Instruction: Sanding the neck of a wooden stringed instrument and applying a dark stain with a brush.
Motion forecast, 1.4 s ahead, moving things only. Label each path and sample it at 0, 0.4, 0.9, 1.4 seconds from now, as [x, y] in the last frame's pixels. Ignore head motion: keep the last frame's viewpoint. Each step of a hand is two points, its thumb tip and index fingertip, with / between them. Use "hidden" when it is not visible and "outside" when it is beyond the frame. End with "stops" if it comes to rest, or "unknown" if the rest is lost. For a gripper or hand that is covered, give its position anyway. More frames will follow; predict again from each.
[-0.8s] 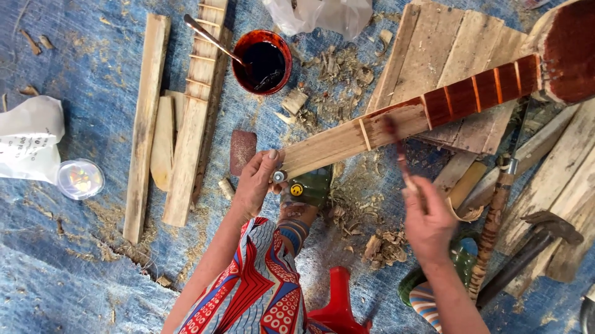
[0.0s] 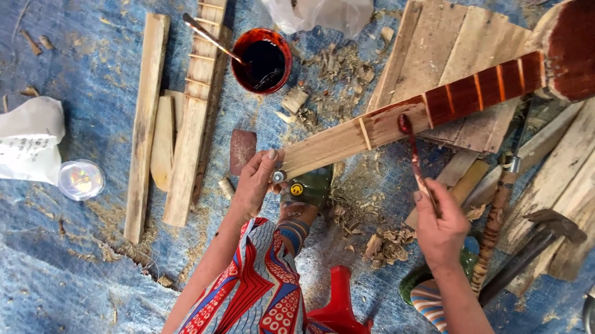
stain-covered toothbrush: [416, 167] [407, 167] [414, 167] [431, 158]
left hand: [275, 150]/[283, 157] [271, 151]/[281, 158] [292, 179]/[296, 184] [350, 204]/[345, 199]
right hand: [421, 193]/[425, 181] [411, 197]/[419, 185] [420, 206]/[426, 191] [428, 196]/[437, 183]

